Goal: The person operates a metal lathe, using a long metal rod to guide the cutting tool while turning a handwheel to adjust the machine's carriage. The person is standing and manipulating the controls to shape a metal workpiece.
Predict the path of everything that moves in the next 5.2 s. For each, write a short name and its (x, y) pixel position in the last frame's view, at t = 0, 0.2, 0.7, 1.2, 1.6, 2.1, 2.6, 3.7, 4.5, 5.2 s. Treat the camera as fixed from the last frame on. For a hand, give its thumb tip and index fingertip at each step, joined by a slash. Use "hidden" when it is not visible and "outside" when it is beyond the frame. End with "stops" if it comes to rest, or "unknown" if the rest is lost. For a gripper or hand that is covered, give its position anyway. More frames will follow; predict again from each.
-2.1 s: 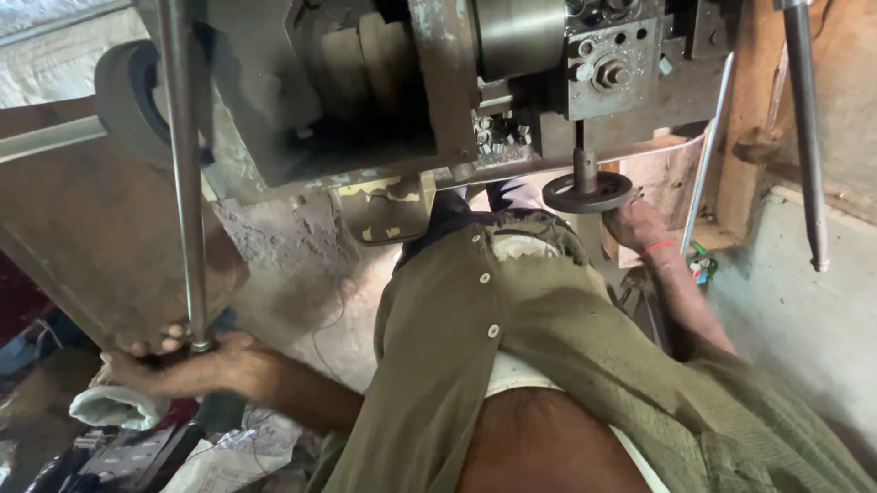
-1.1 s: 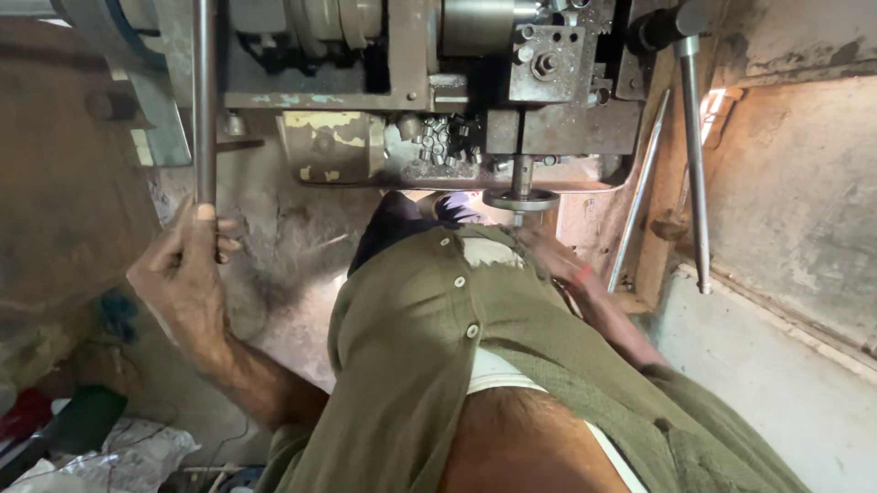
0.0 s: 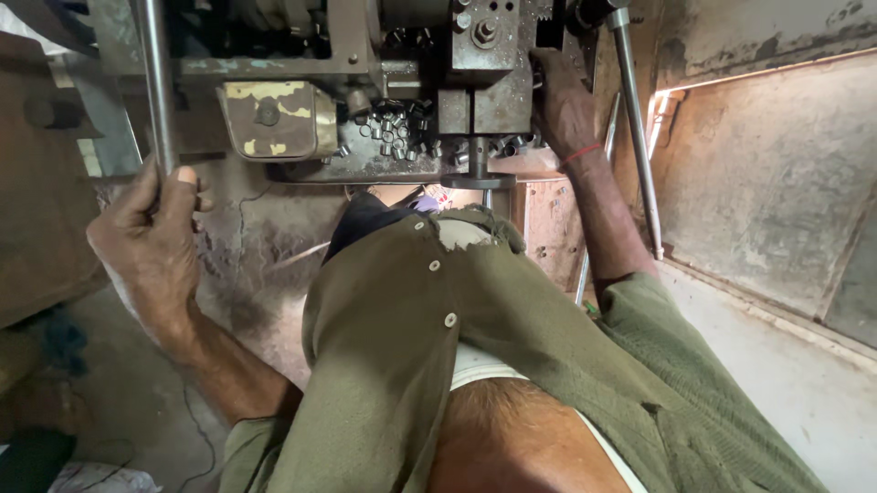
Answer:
long steel lever rod with knob end: (158, 82) (158, 77) (155, 70) (155, 66) (153, 62) (144, 51) (144, 31) (128, 53) (106, 136) (106, 136)
left hand: (187, 169)/(162, 144) (190, 170)/(165, 148) (190, 167)/(165, 147) (193, 174)/(166, 151) (192, 175)/(166, 153) (196, 169)/(175, 149) (197, 172)/(170, 146) (135, 184)/(137, 179) (219, 201)/(232, 196) (359, 208)/(352, 217)
right hand: (535, 101)/(535, 52) (539, 97)/(540, 70) (547, 110)/(542, 79) (555, 94)/(556, 67) (526, 4)/outside (550, 9)/outside (522, 17)/outside outside outside outside

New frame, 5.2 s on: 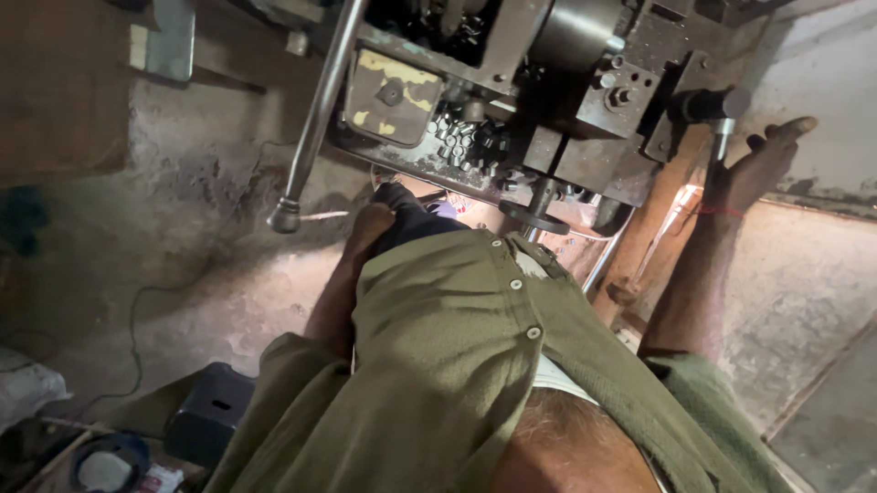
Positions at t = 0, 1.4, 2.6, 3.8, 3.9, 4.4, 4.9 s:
left hand: (426, 199)/(413, 203) (396, 197)/(390, 203) (410, 192)/(405, 193) (409, 197)/(404, 193) (411, 198)/(405, 192) (410, 203)/(405, 196) (268, 144)/(264, 141)
right hand: (795, 124)/(795, 123) (849, 94)/(820, 80) (864, 91)/(821, 81) (867, 89)/(836, 83) (871, 82)/(836, 80) (868, 76)/(827, 80) (851, 68)/(780, 85)

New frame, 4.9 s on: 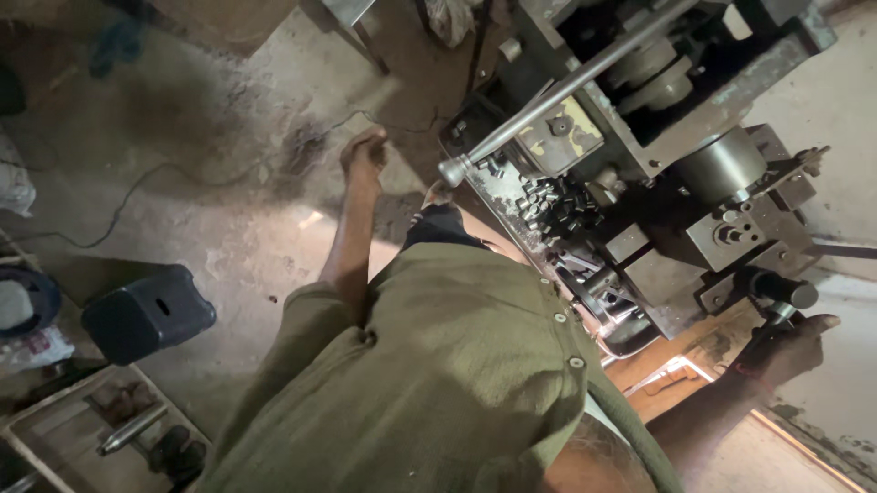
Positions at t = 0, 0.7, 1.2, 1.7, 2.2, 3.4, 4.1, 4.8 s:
long steel lever rod with knob end: (582, 75) (582, 75) (699, 43) (713, 56) (592, 47) (522, 35) (470, 126) (324, 90)
left hand: (384, 116)/(381, 113) (399, 7)/(461, 47) (536, 210)/(577, 116) (540, 238)/(589, 143) (489, 178)/(503, 121) (307, 47)/(350, 73) (242, 157)/(299, 159) (105, 248)/(161, 243)
right hand: (848, 319)/(787, 305) (872, 325)/(815, 315) (809, 290)/(850, 318) (861, 311)/(795, 326) (799, 236)/(876, 253) (786, 329)/(720, 322) (795, 371)/(789, 367) (531, 313)/(542, 302)

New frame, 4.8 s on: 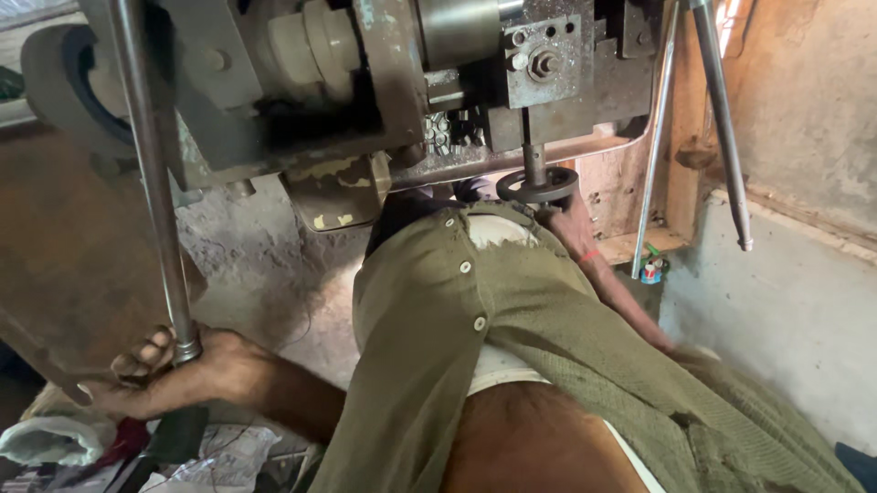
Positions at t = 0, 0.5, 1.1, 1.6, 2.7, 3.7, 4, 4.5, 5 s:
long steel lever rod with knob end: (148, 157) (161, 107) (188, 13) outside outside (179, 3) (179, 4) outside (211, 8)
black metal handwheel: (536, 185) (565, 214) (547, 250) (552, 246) (555, 241) (557, 240) (561, 237) (549, 247) (543, 244)
left hand: (85, 399)/(130, 368) (26, 354)/(74, 334) outside outside outside outside outside outside outside/(10, 177)
right hand: (542, 205)/(550, 186) (525, 215)/(528, 213) (479, 237)/(481, 249) (526, 266)/(524, 256) (557, 273)/(523, 278) (585, 276)/(539, 289) (592, 274)/(547, 289) (523, 262)/(517, 259) (523, 267)/(524, 256)

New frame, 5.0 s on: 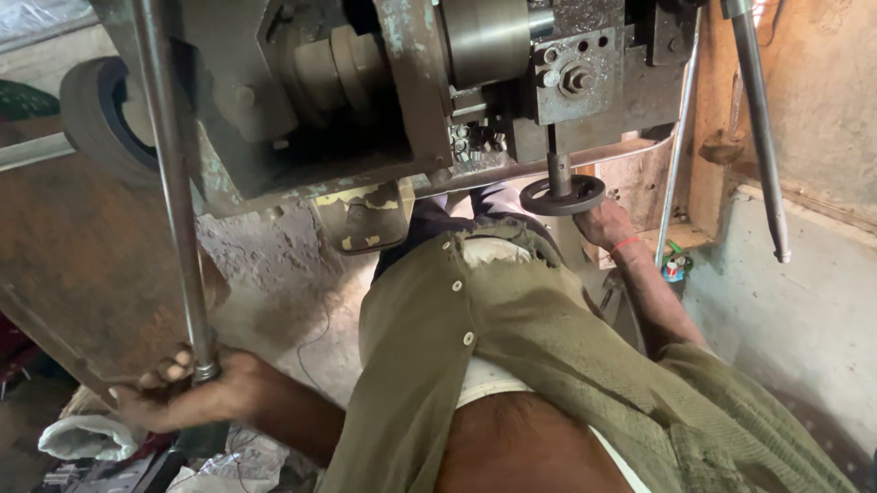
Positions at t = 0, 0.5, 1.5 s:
long steel lever rod with knob end: (174, 175) (156, 180) (156, 179)
left hand: (117, 402)/(137, 380) (82, 407)/(114, 390) (87, 406)/(121, 393)
right hand: (569, 203)/(567, 189) (575, 206)/(568, 197) (623, 197)/(591, 226)

